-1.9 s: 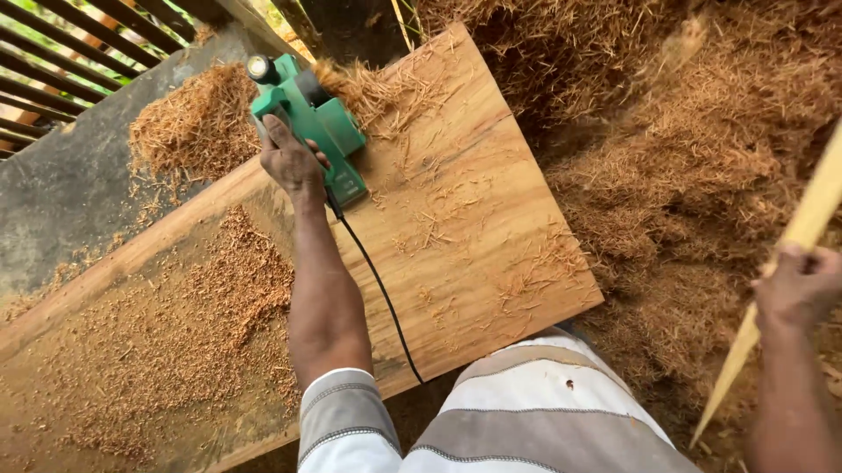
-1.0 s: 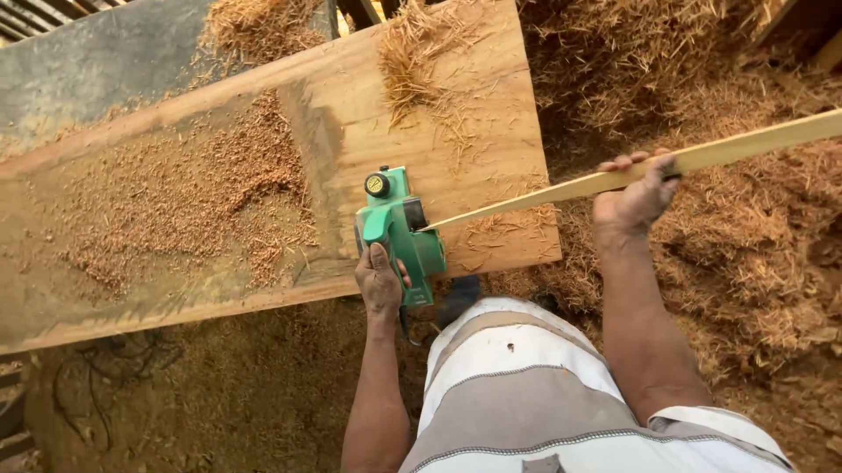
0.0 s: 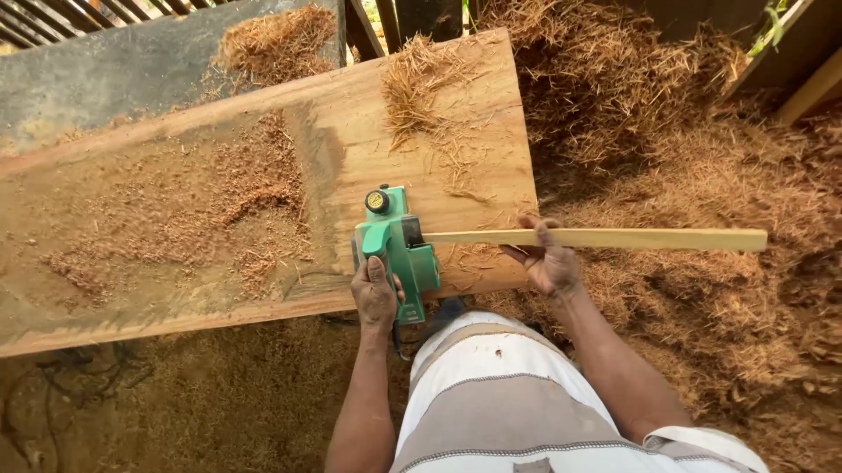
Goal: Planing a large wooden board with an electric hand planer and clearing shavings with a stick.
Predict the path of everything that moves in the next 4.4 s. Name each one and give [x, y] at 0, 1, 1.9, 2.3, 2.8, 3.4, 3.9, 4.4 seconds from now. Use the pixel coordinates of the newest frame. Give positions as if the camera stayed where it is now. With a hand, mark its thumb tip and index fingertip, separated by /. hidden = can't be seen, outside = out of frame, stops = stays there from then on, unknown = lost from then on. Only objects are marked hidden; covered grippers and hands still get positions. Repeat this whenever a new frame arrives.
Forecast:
green electric hand planer: [396, 254] [399, 260] [414, 310] [402, 240] [390, 143] [378, 46] [367, 223] [368, 256]
long tapered wooden stick: [599, 238] [636, 260] [688, 276] [675, 268] [732, 313] [566, 284] [529, 247] [613, 120]
left hand: [372, 260]/[392, 268] [378, 270]/[397, 281] [400, 342]/[413, 351] [393, 256]/[407, 265] [374, 137]/[385, 161] [361, 24]/[375, 51] [351, 237]/[363, 256] [355, 281]/[370, 298]
right hand: [543, 227]/[549, 231] [604, 244]/[607, 246] [721, 272]/[709, 272] [710, 251]/[697, 258] [819, 286]/[790, 294] [571, 313]/[578, 303] [543, 270]/[547, 266] [614, 84]/[607, 96]

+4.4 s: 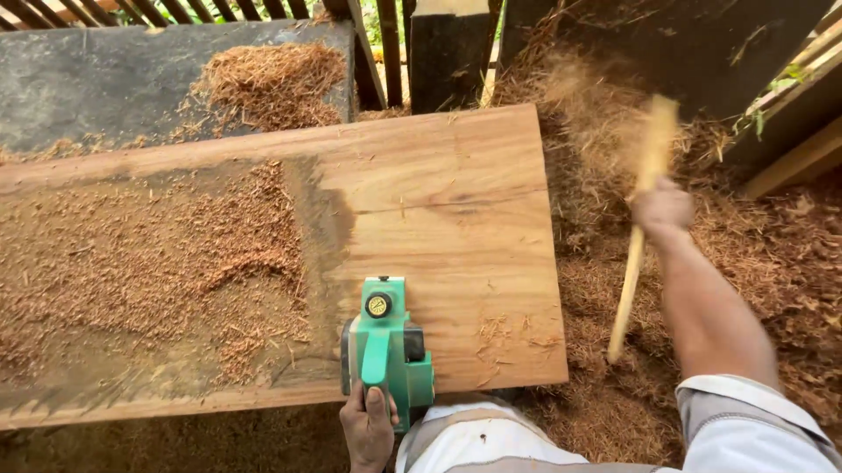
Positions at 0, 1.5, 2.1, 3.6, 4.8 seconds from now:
green electric hand planer: [387, 349] [407, 309] [434, 391] [407, 180] [458, 321]
long tapered wooden stick: [643, 217] [578, 309] [574, 301] [642, 419] [717, 382]
left hand: [375, 384]/[387, 398] [394, 315]/[409, 334] [421, 425]/[439, 437] [394, 170]/[402, 193] [445, 344]/[450, 355]
right hand: [649, 182]/[639, 190] [555, 313]/[573, 312] [546, 315]/[565, 312] [636, 438]/[629, 448] [709, 371]/[703, 378]

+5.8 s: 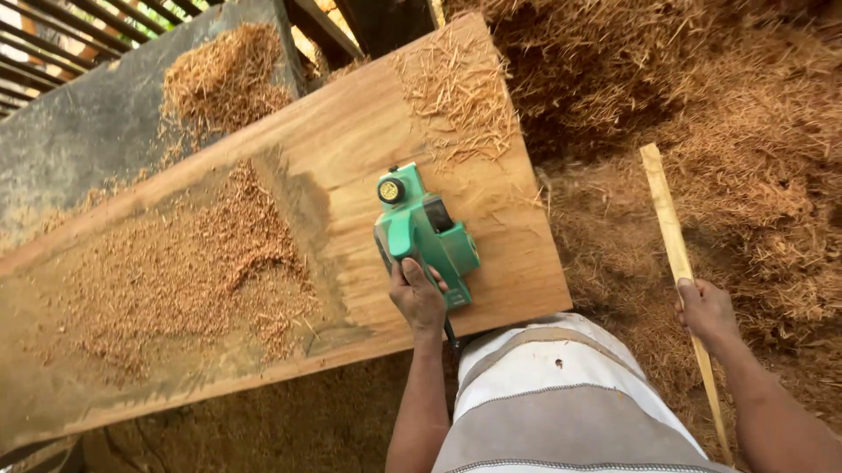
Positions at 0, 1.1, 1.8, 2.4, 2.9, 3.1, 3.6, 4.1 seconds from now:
green electric hand planer: [422, 236] [342, 76] [452, 248] [490, 318] [453, 230] [435, 189] [388, 64] [412, 131]
long tapered wooden stick: [687, 289] [589, 101] [674, 264] [680, 297] [680, 297] [679, 299] [663, 266] [708, 282]
left hand: [406, 260]/[425, 262] [311, 55]/[341, 78] [429, 259]/[444, 275] [485, 356]/[497, 350] [428, 246]/[451, 260] [408, 195]/[433, 212] [355, 43]/[386, 72] [376, 108]/[395, 129]
right hand: [682, 281]/[675, 292] [598, 130]/[613, 130] [671, 264]/[671, 269] [666, 276]/[667, 292] [671, 279]/[664, 291] [668, 279]/[662, 291] [667, 286]/[662, 285] [709, 295]/[707, 300]

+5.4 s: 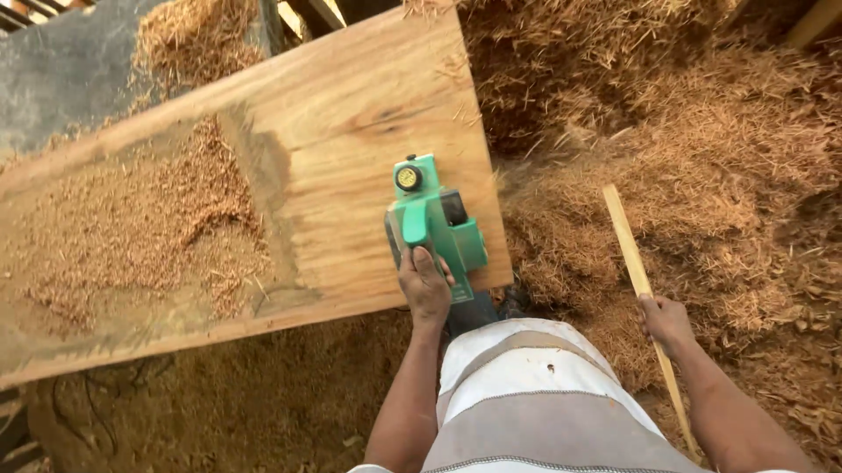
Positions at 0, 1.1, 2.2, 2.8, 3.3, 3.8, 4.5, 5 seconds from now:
green electric hand planer: [433, 229] [363, 4] [468, 325] [436, 217] [404, 95] outside [438, 159] [479, 307]
long tapered wooden stick: [653, 313] [633, 280] [649, 284] [648, 269] [644, 272] [648, 292] [667, 313] [664, 311]
left hand: [418, 249]/[431, 264] outside/[361, 9] [462, 344]/[475, 357] [426, 217]/[445, 237] [385, 77]/[409, 105] outside [422, 152]/[438, 171] [467, 336]/[488, 345]
right hand: [642, 297]/[639, 312] [631, 284]/[630, 287] [650, 290]/[646, 300] [647, 268]/[641, 282] [645, 278]/[636, 290] [648, 291]/[640, 305] [665, 314]/[662, 321] [665, 312]/[663, 324]

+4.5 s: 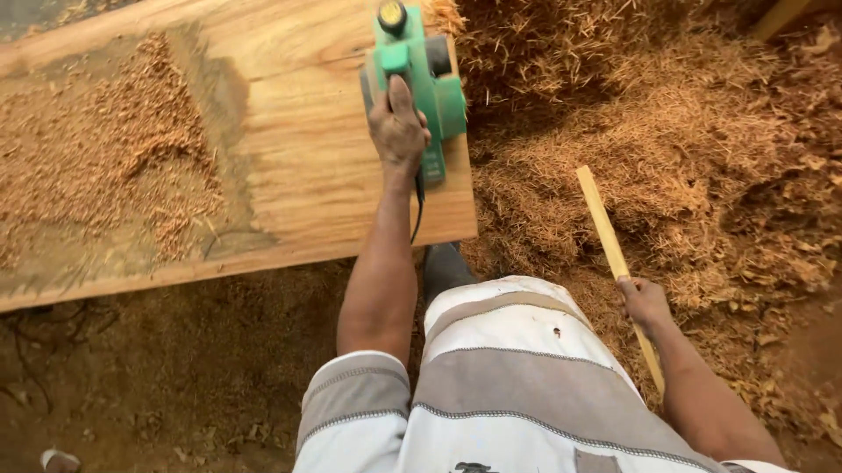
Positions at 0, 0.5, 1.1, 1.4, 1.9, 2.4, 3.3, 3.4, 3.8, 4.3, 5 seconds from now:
green electric hand planer: [413, 92] [445, 255] [423, 128] [410, 38] outside outside [454, 221] [451, 196] [428, 67] outside outside
long tapered wooden stick: [624, 280] [621, 278] [614, 248] [608, 253] [602, 260] [612, 307] [627, 275] [628, 266] [621, 252] [611, 249] [618, 274]
left hand: [396, 80]/[412, 107] [430, 282]/[451, 295] [406, 136]/[426, 160] [389, 28]/[412, 62] outside outside [447, 249]/[455, 261] [442, 221]/[452, 232] [412, 62]/[425, 92] outside outside
right hand: [621, 280]/[618, 287] [621, 280]/[618, 291] [611, 249]/[607, 259] [607, 251]/[600, 262] [602, 260]/[593, 270] [611, 306]/[607, 312] [625, 275]/[625, 290] [626, 268]/[623, 283] [619, 254]/[613, 264] [608, 251]/[603, 256] [617, 279]/[609, 294]

